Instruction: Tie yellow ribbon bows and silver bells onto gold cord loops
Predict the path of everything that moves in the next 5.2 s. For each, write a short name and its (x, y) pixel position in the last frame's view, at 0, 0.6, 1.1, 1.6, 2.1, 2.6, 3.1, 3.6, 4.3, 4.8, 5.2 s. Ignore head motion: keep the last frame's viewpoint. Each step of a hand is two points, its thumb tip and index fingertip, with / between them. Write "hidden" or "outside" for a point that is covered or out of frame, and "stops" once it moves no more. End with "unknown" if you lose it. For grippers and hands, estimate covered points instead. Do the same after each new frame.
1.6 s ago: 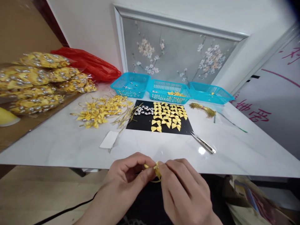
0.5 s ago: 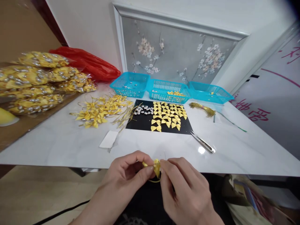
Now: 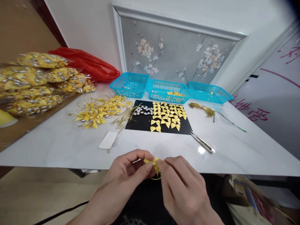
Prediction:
yellow ribbon bow with silver bell and gold cord loop: (155, 165) (155, 165) (156, 166) (155, 167) (157, 169) (156, 169) (155, 171) (156, 172) (155, 171) (154, 169) (158, 169)
left hand: (157, 161)/(156, 163) (159, 165)/(156, 166) (155, 164)/(154, 167) (156, 170)/(155, 167) (152, 167)/(153, 165) (152, 168)/(153, 163) (154, 168)/(153, 166) (153, 169)/(153, 170) (154, 169)/(154, 168) (154, 171)/(155, 173) (151, 167)/(153, 172)
right hand: (162, 166)/(156, 165) (165, 170)/(158, 161) (165, 168)/(159, 167) (169, 167)/(158, 169) (170, 165)/(161, 171) (169, 165)/(162, 172) (168, 167)/(156, 172) (160, 170)/(158, 174) (161, 169)/(160, 176) (164, 173)/(161, 179) (171, 160)/(163, 170)

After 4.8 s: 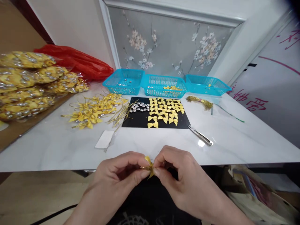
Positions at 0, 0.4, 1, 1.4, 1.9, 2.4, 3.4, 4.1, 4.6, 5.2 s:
yellow ribbon bow with silver bell and gold cord loop: (150, 167) (153, 167) (152, 162) (151, 162) (153, 162) (171, 140) (154, 107) (150, 120) (161, 129) (158, 129)
left hand: (150, 169)/(151, 170) (147, 164)/(149, 169) (148, 161)/(150, 166) (145, 163)/(149, 168) (147, 165)/(154, 164) (167, 139)/(172, 141) (152, 111)/(155, 113) (149, 124)/(149, 125) (158, 130)/(157, 129) (152, 129)/(155, 129)
right hand: (160, 170)/(157, 176) (166, 157)/(158, 167) (177, 154)/(168, 177) unknown

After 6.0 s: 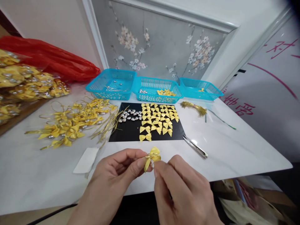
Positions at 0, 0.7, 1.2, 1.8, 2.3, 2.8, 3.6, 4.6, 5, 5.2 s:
left hand: (147, 158)/(147, 159) (144, 160)/(146, 155) (151, 158)/(149, 157) (152, 157)/(149, 161) (153, 160)/(147, 160) (152, 163)/(150, 162) (143, 164)/(149, 162) (154, 159)/(149, 160) (154, 160)/(148, 160) (153, 162)/(147, 161)
right hand: (161, 169)/(152, 168) (158, 168)/(150, 166) (159, 166)/(151, 169) (160, 165)/(152, 164) stops

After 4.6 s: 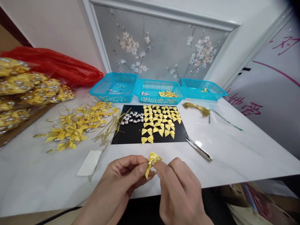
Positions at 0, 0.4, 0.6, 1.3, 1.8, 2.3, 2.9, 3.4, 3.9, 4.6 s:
yellow ribbon bow with silver bell and gold cord loop: (152, 162) (151, 164) (151, 165) (153, 166) (149, 161) (148, 163) (149, 169) (151, 174) (154, 180) (149, 171)
left hand: (155, 163)/(150, 164) (155, 164)/(149, 163) (154, 166)/(149, 164) (153, 165)/(152, 169) (153, 160)/(149, 163) (147, 160)/(145, 165) (149, 168)/(151, 173) (152, 173)/(155, 178) (153, 177)/(154, 183) (146, 171)/(150, 175)
right hand: (164, 172)/(153, 166) (166, 172)/(153, 167) (166, 171)/(153, 167) (162, 171)/(154, 172) (170, 172)/(159, 167) (167, 174)/(153, 179) (157, 162)/(151, 170) (151, 147)/(150, 159) (159, 125)/(154, 123) (151, 168)/(154, 180)

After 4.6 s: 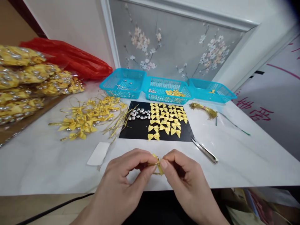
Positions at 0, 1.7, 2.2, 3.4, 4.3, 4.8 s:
yellow ribbon bow with silver bell and gold cord loop: (157, 164) (150, 155) (155, 161) (151, 157) (152, 162) (153, 163)
left hand: (154, 164)/(159, 168) (154, 155)/(152, 162) (152, 160)/(153, 155) (154, 166)/(155, 172) (149, 160)/(149, 171) (149, 159)/(149, 170)
right hand: (161, 161)/(162, 173) (184, 163)/(175, 159) (162, 160)/(162, 171) unknown

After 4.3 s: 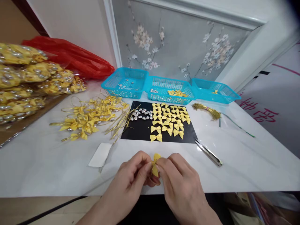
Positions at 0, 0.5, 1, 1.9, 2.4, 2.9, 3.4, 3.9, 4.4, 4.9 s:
yellow ribbon bow with silver bell and gold cord loop: (156, 165) (157, 166) (153, 156) (149, 155) (144, 153) (141, 158) (153, 161) (153, 160) (153, 159) (156, 158)
metal thread snips: (210, 153) (210, 153) (210, 153) (210, 153) (210, 153) (210, 153) (205, 151) (164, 170) (161, 167) (163, 165)
left hand: (153, 162)/(153, 174) (153, 161)/(153, 173) (148, 162)/(151, 170) (142, 155)/(133, 170) (148, 151)/(129, 164) (142, 156)/(135, 162) (150, 164)/(152, 160) (151, 165)/(149, 160) (149, 165)/(151, 160) (151, 166)/(153, 160)
right hand: (165, 165)/(156, 168) (163, 166)/(155, 174) (156, 161)/(153, 167) (174, 146)/(175, 151) (169, 150)/(169, 158) (195, 148)/(193, 152) (206, 152)/(204, 150) (170, 174)/(156, 169) (164, 173)/(153, 164) (165, 169)/(153, 164)

